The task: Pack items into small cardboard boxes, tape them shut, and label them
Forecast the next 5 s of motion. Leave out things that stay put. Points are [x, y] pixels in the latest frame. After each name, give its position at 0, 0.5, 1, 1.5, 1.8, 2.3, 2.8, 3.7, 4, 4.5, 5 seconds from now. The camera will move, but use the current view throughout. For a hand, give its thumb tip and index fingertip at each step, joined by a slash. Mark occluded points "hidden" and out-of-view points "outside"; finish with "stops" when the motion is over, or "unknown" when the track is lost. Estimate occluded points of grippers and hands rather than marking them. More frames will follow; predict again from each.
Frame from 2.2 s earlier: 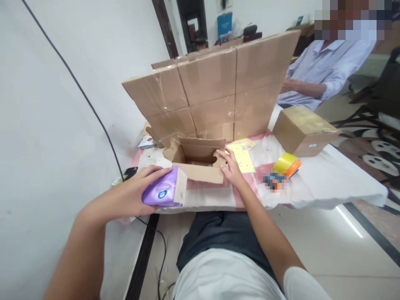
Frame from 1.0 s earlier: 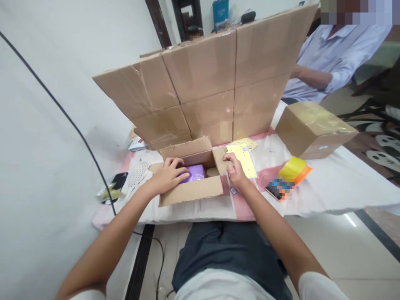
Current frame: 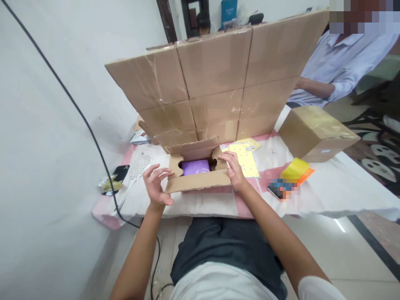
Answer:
small label sticker: [249, 190] [249, 190] [249, 190] [249, 190] [249, 190] [249, 190] [249, 190] [221, 170] [222, 172] [226, 175] [225, 175]
left hand: [172, 203]/[160, 170] [169, 164]/[166, 163] [174, 161]/[162, 153] [181, 160]/[184, 146] [193, 168]/[191, 162] [196, 173]/[194, 158] [196, 172]/[193, 158] [183, 175]/[184, 161] [184, 176]/[185, 161] [192, 177]/[193, 163] [192, 176]/[194, 164]
right hand: [228, 169]/[217, 157] [226, 170]/[221, 153] [225, 169]/[226, 148] [223, 168]/[226, 147] [222, 169]/[221, 150] [251, 148]/[248, 145] [244, 167]/[239, 165] [221, 169]/[222, 170] [221, 172]/[221, 175] [227, 176]/[225, 174] [224, 173]/[222, 173]

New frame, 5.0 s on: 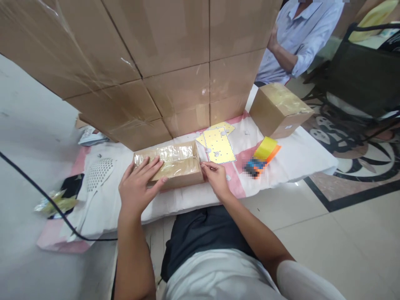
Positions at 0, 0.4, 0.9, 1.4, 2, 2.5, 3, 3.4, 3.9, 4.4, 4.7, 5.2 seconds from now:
orange tape dispenser with yellow tape: [262, 157] [262, 157] [262, 157] [262, 157] [262, 157] [264, 157] [240, 154] [236, 150] [244, 144] [240, 152] [240, 154] [238, 155]
left hand: [164, 175]/[164, 160] [162, 175]/[163, 160] [160, 175]/[160, 160] [162, 174]/[163, 161] [161, 174]/[162, 161] [162, 177]/[158, 160] [241, 169]/[232, 145] [236, 158]/[233, 138] [236, 154]/[237, 158] [234, 163]/[233, 168] [232, 168]/[233, 175] [229, 173]/[230, 179]
right hand: [201, 164]/[199, 164] [203, 167]/[200, 169] [201, 164]/[199, 166] [202, 164]/[199, 165] [206, 169]/[203, 171] [274, 156]/[279, 154] [244, 148]/[238, 146] [237, 139]/[233, 139] [242, 138]/[238, 139] [240, 142]/[237, 142] [239, 143]/[238, 141] [236, 144]/[231, 144]

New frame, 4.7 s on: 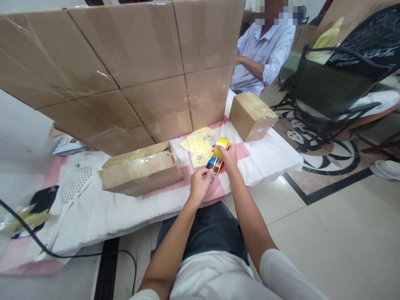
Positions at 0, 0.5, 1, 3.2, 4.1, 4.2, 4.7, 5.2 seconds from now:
small cardboard box: [142, 170] [142, 170] [142, 170] [142, 170] [142, 170] [142, 170] [147, 170] [156, 169]
orange tape dispenser with yellow tape: [218, 156] [216, 157] [221, 156] hidden [233, 145] stops
piece of clear tape: hidden hidden [213, 177] [197, 192] [170, 190] [161, 195] [65, 160] [109, 168]
left hand: [212, 170]/[213, 176] [210, 174]/[211, 180] [212, 181]/[211, 190] [198, 192]/[197, 194] [169, 195]/[174, 192] [163, 199]/[169, 195] [98, 193]/[91, 181] [122, 174]/[110, 163]
right hand: [217, 146]/[217, 144] [214, 147]/[211, 148] [232, 139]/[223, 147] unknown

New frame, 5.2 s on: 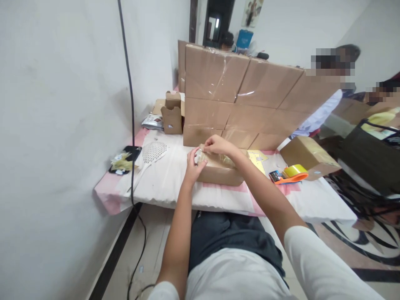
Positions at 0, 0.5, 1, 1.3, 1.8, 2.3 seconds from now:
left hand: [205, 160]/[198, 148] [206, 164]/[204, 161] [205, 168]/[200, 159] [201, 171]/[195, 166] [196, 171]/[195, 168] [200, 173]/[200, 167]
right hand: [202, 150]/[207, 152] [204, 147]/[208, 141] [200, 144]/[208, 147] [262, 150]/[260, 154] [237, 180]/[246, 150] unknown

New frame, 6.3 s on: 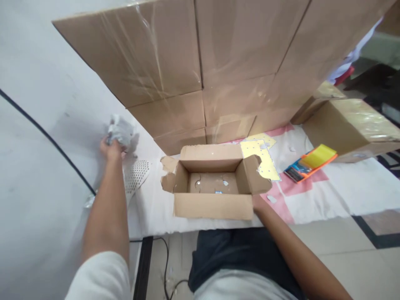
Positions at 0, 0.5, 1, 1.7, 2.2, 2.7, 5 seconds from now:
small cardboard box: [214, 182] [208, 190] [212, 189] [212, 191] [211, 188] [214, 186] [203, 175]
orange tape dispenser with yellow tape: [311, 163] [311, 163] [311, 163] [311, 163] [311, 163] [311, 163] [292, 168]
right hand: [234, 200]/[234, 194] [229, 204]/[224, 188] unknown

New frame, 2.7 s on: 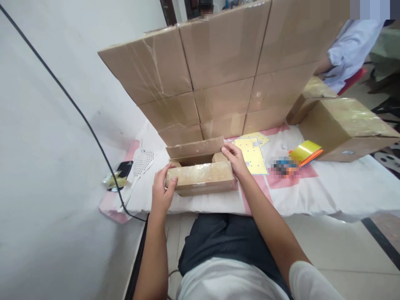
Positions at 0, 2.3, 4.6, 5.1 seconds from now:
small cardboard box: [200, 171] [193, 163] stops
orange tape dispenser with yellow tape: [299, 158] [273, 160] hidden [268, 167]
left hand: [175, 178]/[170, 164] [269, 172]/[269, 177] [262, 180]/[255, 191] [261, 181]/[254, 194]
right hand: [222, 149]/[218, 151] [282, 163]/[270, 172] unknown

